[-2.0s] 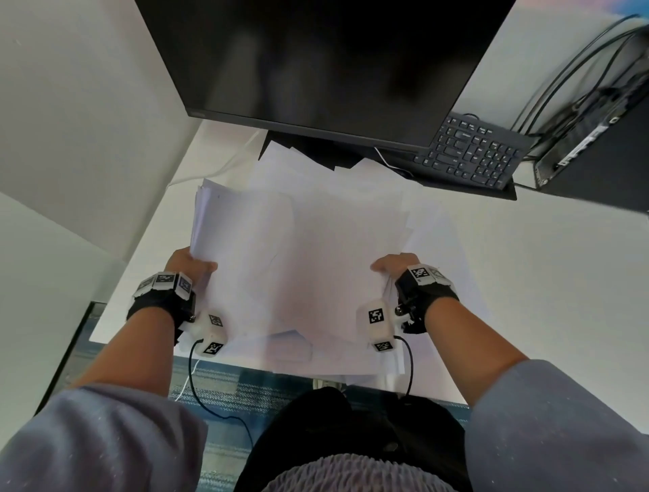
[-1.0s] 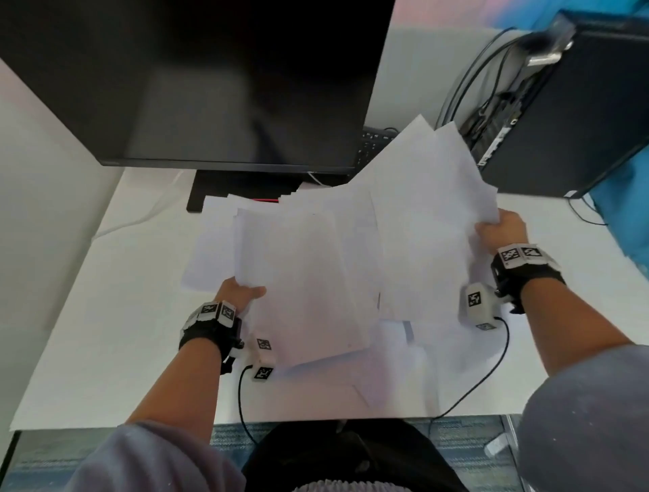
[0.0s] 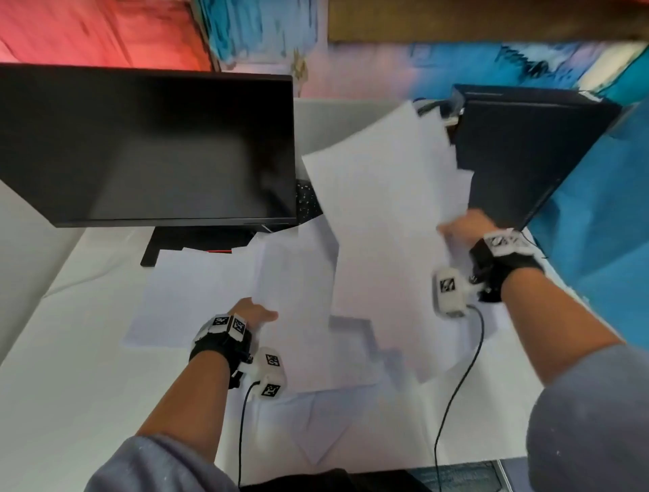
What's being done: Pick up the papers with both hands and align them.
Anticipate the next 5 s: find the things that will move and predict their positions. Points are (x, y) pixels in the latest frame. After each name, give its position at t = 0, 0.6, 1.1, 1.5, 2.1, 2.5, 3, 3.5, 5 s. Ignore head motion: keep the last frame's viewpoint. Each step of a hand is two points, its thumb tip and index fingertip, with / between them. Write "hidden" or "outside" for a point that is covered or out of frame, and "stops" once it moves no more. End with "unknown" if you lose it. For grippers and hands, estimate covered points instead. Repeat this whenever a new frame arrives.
stack of white paper sheets: (319, 299) (311, 322) (273, 325) (268, 323) (265, 326) (266, 327) (248, 331) (215, 342) (205, 349)
left hand: (277, 310)/(262, 309) (289, 316)/(262, 319) (229, 325)/(223, 315) (232, 321)/(226, 316) (232, 319)/(224, 313) (231, 322)/(225, 310) (199, 329)/(192, 320) (126, 346)/(116, 340) (130, 359)/(124, 348)
right hand: (441, 225)/(451, 222) (337, 320)/(364, 288) (335, 276)/(327, 257) (330, 231)/(316, 207) (330, 228)/(322, 210) (337, 232)/(326, 218) (373, 182)/(365, 180) (350, 299)/(354, 300) (312, 305)/(340, 291)

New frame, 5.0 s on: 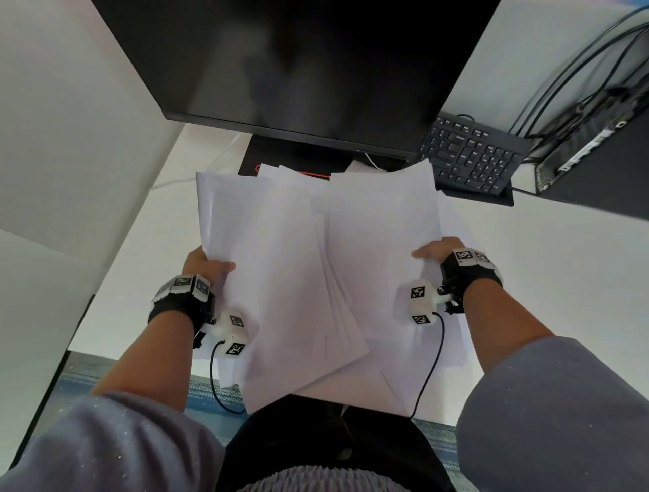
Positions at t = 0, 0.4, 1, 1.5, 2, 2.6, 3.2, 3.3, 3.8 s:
stack of white paper sheets: (299, 274) (312, 279) (392, 277) (388, 287) (378, 285) (307, 288) (270, 276) (266, 270) (255, 273)
left hand: (233, 267)/(225, 255) (245, 267)/(235, 255) (340, 266)/(325, 256) (356, 257)/(339, 258) (332, 272)/(323, 257) (255, 287)/(247, 267) (223, 263)/(210, 245) (217, 260)/(204, 240) (205, 262)/(196, 246)
right hand: (412, 255)/(439, 246) (440, 251)/(458, 245) (571, 215)/(579, 209) (428, 266)/(463, 244) (449, 258)/(479, 242) (423, 247)/(430, 243) (554, 155)/(553, 151) (508, 149)/(503, 147) (351, 237)/(356, 200)

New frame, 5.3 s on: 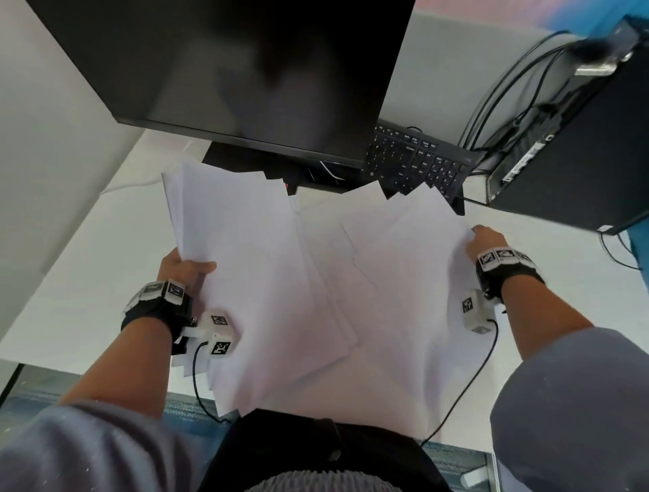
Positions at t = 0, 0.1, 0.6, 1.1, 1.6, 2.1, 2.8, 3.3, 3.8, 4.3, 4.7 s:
stack of white paper sheets: (289, 284) (291, 284) (289, 284) (247, 283) (251, 294) (258, 291) (253, 292) (269, 297) (326, 296) (356, 294) (358, 281)
left hand: (215, 272)/(207, 252) (217, 271)/(207, 254) (224, 274)/(215, 258) (192, 274)/(183, 256) (182, 293)/(172, 274) (187, 287)/(179, 268) (195, 273)/(188, 256) (201, 282)/(191, 264) (274, 280)/(263, 259) (312, 221)/(305, 252) (328, 269)/(321, 253)
right hand: (474, 241)/(472, 234) (463, 249)/(470, 236) (424, 255)/(443, 238) (458, 217)/(454, 209) (389, 243)/(411, 233) (369, 240)/(392, 227) (443, 253)/(453, 243) (410, 299)/(429, 272) (489, 183)/(485, 171) (400, 254)/(435, 242) (393, 256)/(428, 239)

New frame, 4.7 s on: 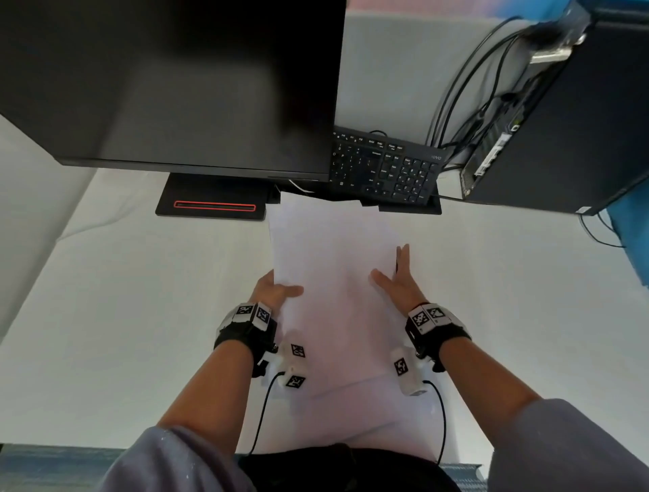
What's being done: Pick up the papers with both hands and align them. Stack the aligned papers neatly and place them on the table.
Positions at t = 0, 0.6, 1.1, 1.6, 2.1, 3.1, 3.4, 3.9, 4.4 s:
stack of white paper sheets: (338, 299) (388, 145) (361, 140) (371, 160) (367, 149) (355, 193) (361, 196) (374, 142) (366, 178)
left hand: (304, 292)/(296, 274) (312, 195)/(306, 175) (294, 178)/(289, 150) (323, 193)/(304, 171) (322, 175)/(308, 163) (319, 180)/(312, 166) (314, 187)/(311, 170) (312, 153)/(309, 139) (322, 139)/(314, 121)
right hand: (370, 269)/(405, 246) (449, 170)/(472, 131) (454, 150)/(450, 136) (420, 199)/(457, 155) (421, 175)/(436, 145) (387, 142)/(362, 55) (419, 197)/(429, 157) (436, 159)/(454, 137) (418, 192)/(437, 154)

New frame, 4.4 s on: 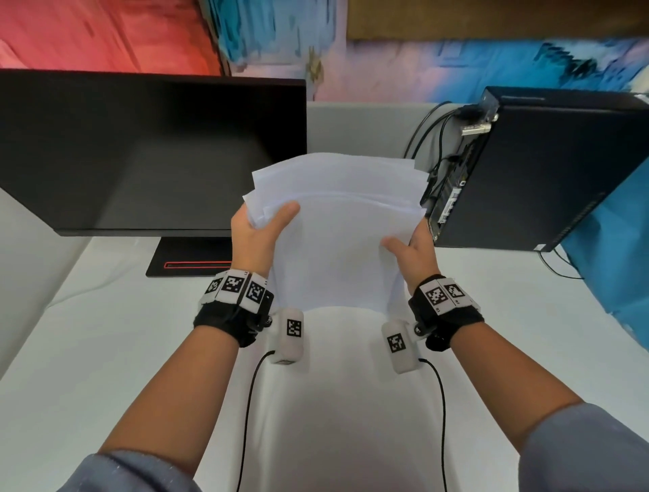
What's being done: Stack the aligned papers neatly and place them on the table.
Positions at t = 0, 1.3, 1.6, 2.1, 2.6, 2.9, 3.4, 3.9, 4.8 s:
stack of white paper sheets: (337, 233) (328, 244) (324, 253) (334, 258) (346, 238) (347, 254) (342, 264) (339, 267) (334, 261)
left hand: (295, 204)/(288, 191) (295, 243)/(284, 221) (294, 250)/(282, 228) (297, 253)/(291, 240) (292, 265)/(279, 242) (287, 273)/(279, 260) (259, 270)/(270, 264) (264, 252)/(248, 224) (265, 255)/(266, 239)
right hand: (385, 242)/(397, 209) (373, 195)/(384, 124) (327, 209)/(308, 179) (343, 207)/(330, 199) (407, 229)/(407, 217) (403, 273)/(408, 257) (403, 270)/(402, 260) (401, 277)/(402, 266) (392, 267)/(396, 253)

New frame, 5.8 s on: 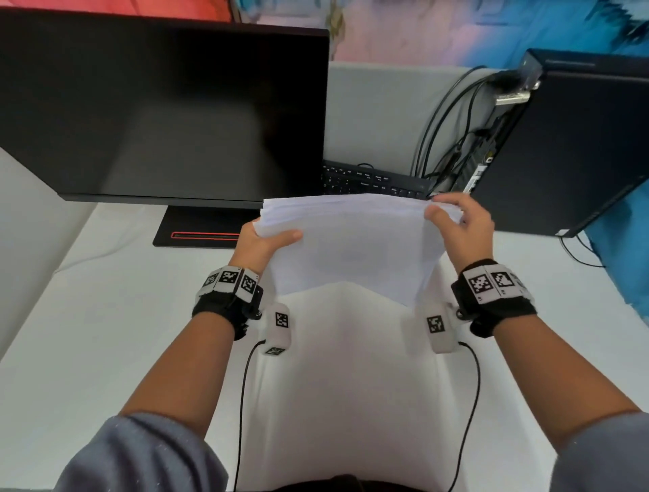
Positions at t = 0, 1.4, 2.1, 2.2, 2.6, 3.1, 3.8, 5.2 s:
stack of white paper sheets: (355, 246) (337, 226) (363, 230) (359, 227) (351, 216) (355, 216) (350, 219) (351, 228)
left hand: (301, 235)/(296, 216) (312, 203)/(305, 195) (321, 225)/(309, 206) (311, 218)/(302, 202) (275, 195)/(290, 202) (310, 186)/(290, 170) (285, 160)/(295, 170) (301, 241)/(293, 206)
right hand: (427, 207)/(433, 198) (375, 197)/(356, 181) (414, 231)/(422, 204) (413, 220)/(424, 191) (406, 204)/(413, 178) (403, 190)/(410, 173) (427, 153)/(425, 183) (395, 242)/(410, 205)

